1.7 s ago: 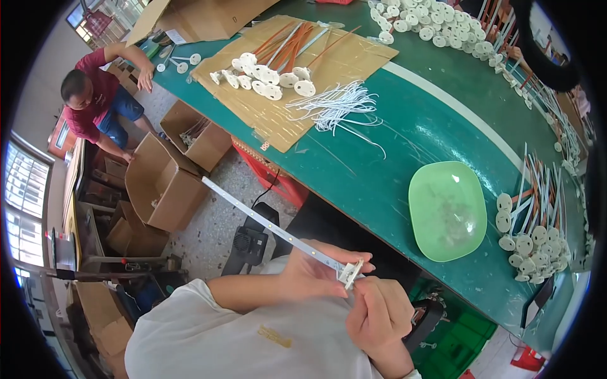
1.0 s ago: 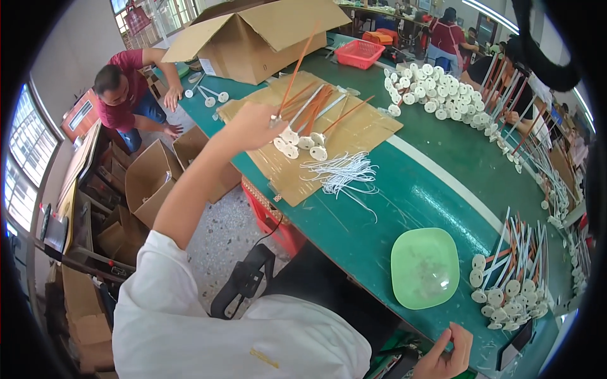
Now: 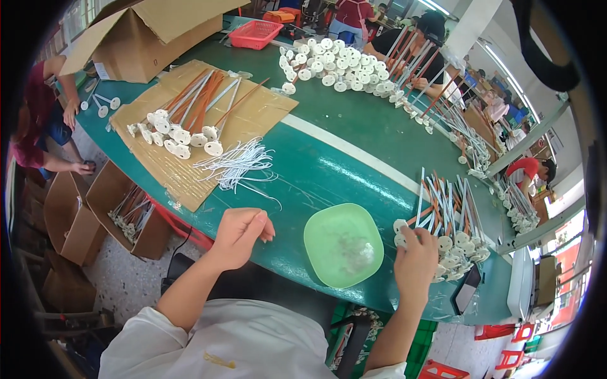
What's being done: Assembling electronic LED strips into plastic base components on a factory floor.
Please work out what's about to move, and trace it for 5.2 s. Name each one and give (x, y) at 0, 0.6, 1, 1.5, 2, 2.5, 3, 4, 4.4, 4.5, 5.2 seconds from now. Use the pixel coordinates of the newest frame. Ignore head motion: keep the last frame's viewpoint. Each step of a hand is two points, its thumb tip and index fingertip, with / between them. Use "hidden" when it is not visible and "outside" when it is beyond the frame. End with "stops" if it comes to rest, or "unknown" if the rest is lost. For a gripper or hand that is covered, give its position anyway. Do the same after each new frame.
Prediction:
LED strip with white round base: (415, 227) (393, 257) (374, 227) (309, 219) (327, 209) (411, 309) (367, 350) (377, 358) (424, 279) (420, 270) (373, 200)
left hand: (263, 214)/(267, 234) (289, 275)/(294, 277) (310, 308)/(326, 293) (301, 322)/(320, 296) (305, 324)/(319, 297) (307, 323)/(317, 307) (302, 303)/(317, 291) (312, 318)/(325, 303) (310, 325)/(322, 312) (309, 325)/(322, 314) (289, 285)/(302, 273)
right hand: (405, 248)/(408, 230) (364, 291)/(376, 282) (327, 319)/(332, 316) (322, 316)/(335, 315) (325, 317)/(339, 301) (329, 310)/(332, 308) (324, 322)/(330, 319) (323, 317)/(328, 308) (322, 320)/(325, 316) (322, 320)/(325, 315) (424, 317)/(417, 319)

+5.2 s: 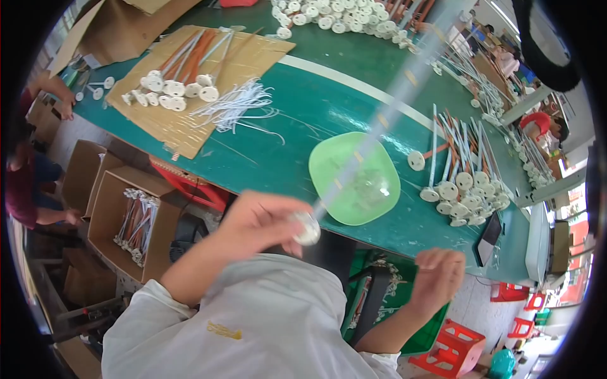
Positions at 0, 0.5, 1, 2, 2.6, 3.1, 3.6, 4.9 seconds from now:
LED strip with white round base: (384, 121) (296, 81) (300, 50) hidden (375, 75) (381, 96) (469, 113) (403, 178)
left hand: (297, 223)/(312, 209) (282, 153)/(295, 142) (281, 164)/(290, 152) unknown
right hand: (449, 262)/(442, 264) (412, 278)/(413, 287) (397, 239)/(399, 235) (340, 189)/(341, 185) (356, 223)/(358, 221) (374, 256)/(378, 255) (412, 234)/(415, 228) (367, 140)/(372, 126)

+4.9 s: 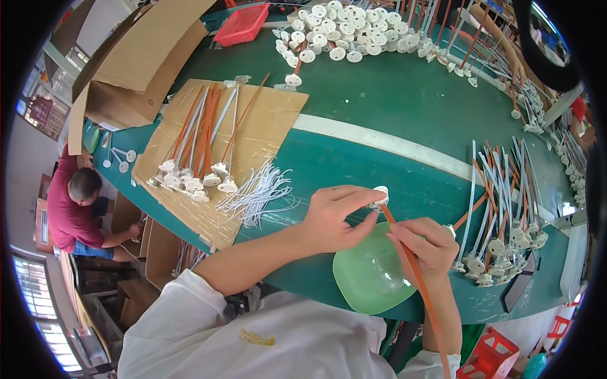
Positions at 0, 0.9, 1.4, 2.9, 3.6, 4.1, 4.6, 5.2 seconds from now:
LED strip with white round base: (420, 282) (402, 275) (398, 280) (393, 167) (392, 157) (406, 148) (368, 113) (280, 127)
left hand: (370, 211)/(382, 194) (370, 207)/(375, 195) (370, 210)/(365, 197) (380, 238)/(385, 220) (381, 236)/(383, 218) (369, 239)/(381, 210) (385, 247)/(403, 205) (382, 234)/(393, 197)
right hand: (391, 235)/(395, 227) (388, 244)/(386, 231) (390, 247)/(387, 234) (395, 237)/(402, 229) (395, 236)/(399, 229) (399, 242)/(407, 235) (412, 238)/(416, 231) (375, 281)/(370, 260)

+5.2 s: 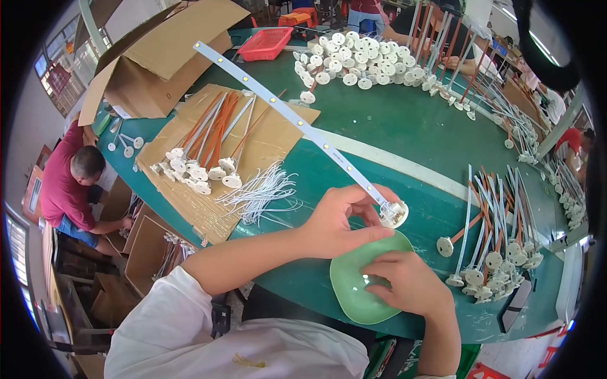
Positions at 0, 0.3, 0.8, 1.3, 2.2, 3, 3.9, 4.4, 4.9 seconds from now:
LED strip with white round base: (299, 123) (315, 146) (317, 169) (320, 171) (311, 202) (308, 201) (289, 129) (213, 109) hidden
left hand: (384, 235)/(397, 198) (376, 233)/(388, 195) (371, 234)/(385, 190) (374, 245)/(387, 208) (373, 256)/(379, 221) (372, 255)/(376, 218) (371, 234)/(370, 206) (205, 160)/(194, 151) (244, 316)/(241, 312)
right hand: (372, 291)/(368, 269) (372, 286)/(366, 276) (380, 260)/(378, 257) (401, 245)/(399, 235) (396, 248)/(399, 242) (395, 248)/(400, 246) (397, 240)/(402, 231) (380, 248)/(381, 246) (371, 252)/(371, 250)

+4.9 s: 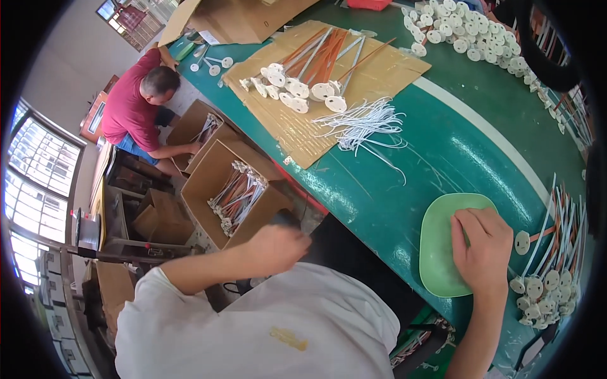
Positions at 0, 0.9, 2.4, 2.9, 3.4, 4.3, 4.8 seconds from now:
left hand: (299, 255)/(297, 250) (290, 264)/(304, 248) (280, 257)/(276, 224) (275, 258)/(276, 221) (276, 253)/(277, 217) (482, 173)/(480, 171) (482, 169)/(479, 173)
right hand: (461, 220)/(463, 216) (465, 225)/(465, 219) (480, 224)/(485, 221) (475, 225)/(480, 221) (477, 220)/(480, 218) (556, 236)/(560, 226) (550, 290)/(559, 272)

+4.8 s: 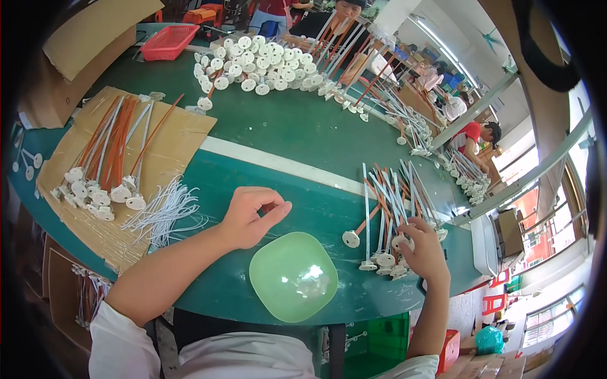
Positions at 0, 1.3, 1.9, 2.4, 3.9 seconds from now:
LED strip with white round base: (367, 220) (271, 166) (279, 157) (230, 156) (236, 183)
left hand: (282, 208)/(281, 211) (298, 226)/(307, 223) (298, 241)/(310, 225) (299, 230)/(304, 206) (278, 238)/(287, 205)
right hand: (403, 245)/(404, 230) (308, 230)/(309, 218) (314, 232)/(313, 224) (312, 291)/(301, 272) (305, 234)/(303, 226)

